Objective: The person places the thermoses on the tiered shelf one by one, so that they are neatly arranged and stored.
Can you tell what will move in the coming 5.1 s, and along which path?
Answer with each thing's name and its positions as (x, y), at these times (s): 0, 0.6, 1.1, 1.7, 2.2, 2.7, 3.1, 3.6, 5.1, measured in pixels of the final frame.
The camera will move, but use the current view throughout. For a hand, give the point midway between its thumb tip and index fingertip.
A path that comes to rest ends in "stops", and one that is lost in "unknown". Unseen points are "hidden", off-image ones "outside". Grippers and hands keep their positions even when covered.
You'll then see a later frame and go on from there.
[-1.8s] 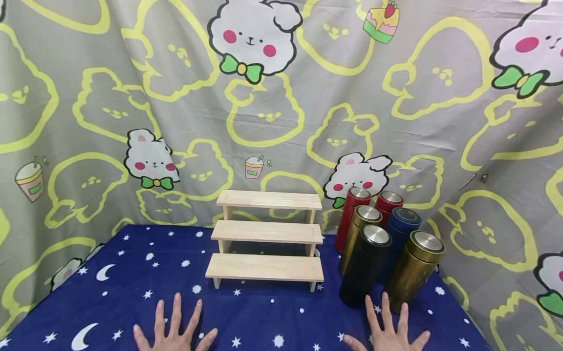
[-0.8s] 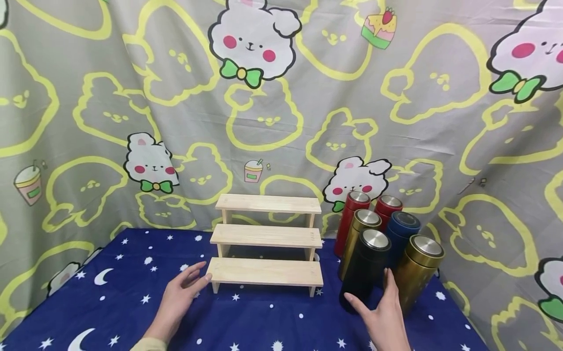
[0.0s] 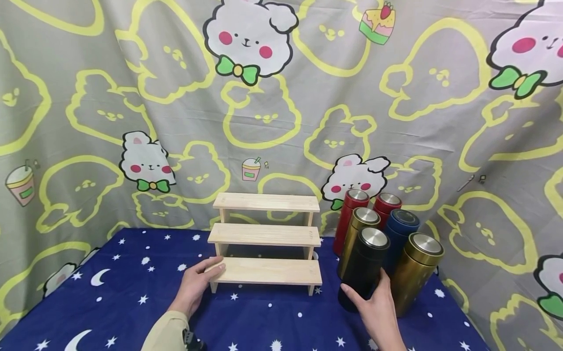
black thermos: (363, 269) (363, 268) (358, 264) (350, 252) (338, 239) (323, 232) (312, 227) (304, 222) (281, 206)
right hand: (364, 276) (363, 276) (358, 270) (348, 256) (335, 247) (321, 239) (310, 234) (301, 229) (278, 209)

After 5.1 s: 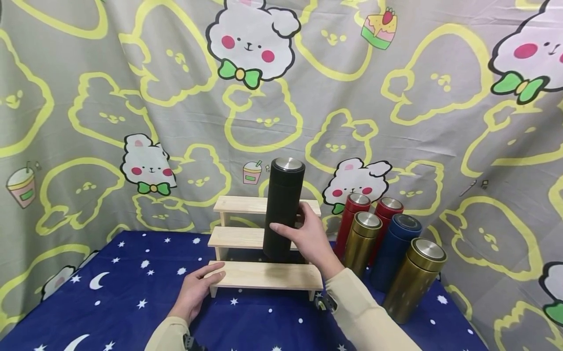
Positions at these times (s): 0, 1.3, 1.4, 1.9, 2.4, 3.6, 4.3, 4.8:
black thermos: (282, 210) (265, 181) (265, 178) (260, 165) stops
right hand: (280, 213) (262, 187) (261, 184) (256, 173) (254, 170) (255, 172) (263, 173) (273, 182)

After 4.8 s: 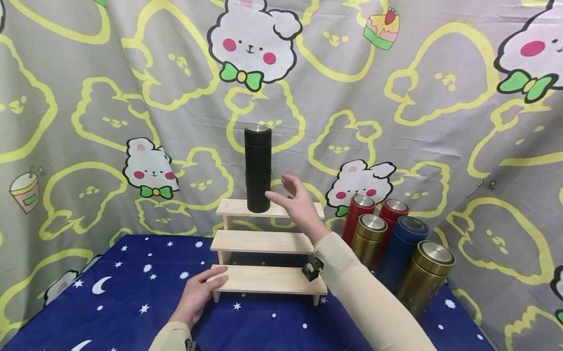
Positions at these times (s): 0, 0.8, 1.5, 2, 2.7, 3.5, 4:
right hand: (275, 184) (303, 215) (345, 254) (381, 279) (439, 303) (437, 301) (430, 296)

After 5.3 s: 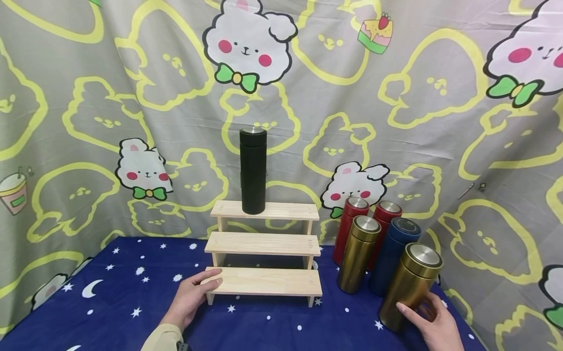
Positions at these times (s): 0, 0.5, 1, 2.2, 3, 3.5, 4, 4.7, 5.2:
gold thermos: (409, 287) (394, 283) (377, 272) (347, 247) (330, 223) (324, 207) (317, 193) (316, 176) (313, 172)
right hand: (412, 297) (395, 292) (374, 280) (348, 254) (332, 232) (326, 215) (318, 200) (316, 183) (313, 179)

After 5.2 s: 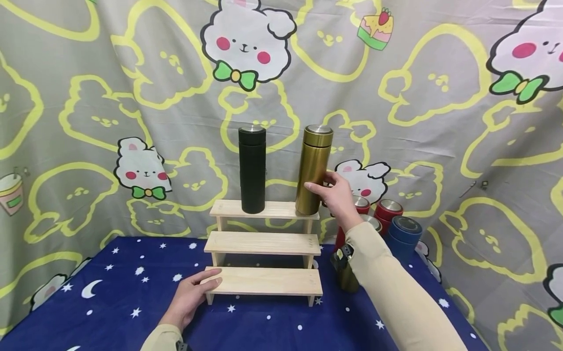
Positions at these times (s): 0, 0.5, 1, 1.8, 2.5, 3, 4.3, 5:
right hand: (313, 178) (311, 178) (310, 179) (316, 181) (327, 200) (346, 227) (374, 268) (369, 266)

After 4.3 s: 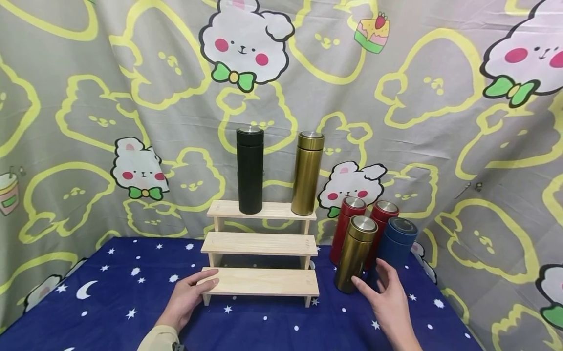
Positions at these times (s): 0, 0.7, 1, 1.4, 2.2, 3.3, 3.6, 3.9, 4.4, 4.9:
gold thermos: (355, 254) (355, 254) (357, 254) (355, 253) (356, 254) (354, 245) (352, 241) (348, 236) (338, 232) (325, 229)
right hand: (370, 268) (365, 267) (362, 263) (360, 260) (358, 259) (355, 248) (354, 244) (349, 241) (339, 234) (326, 231)

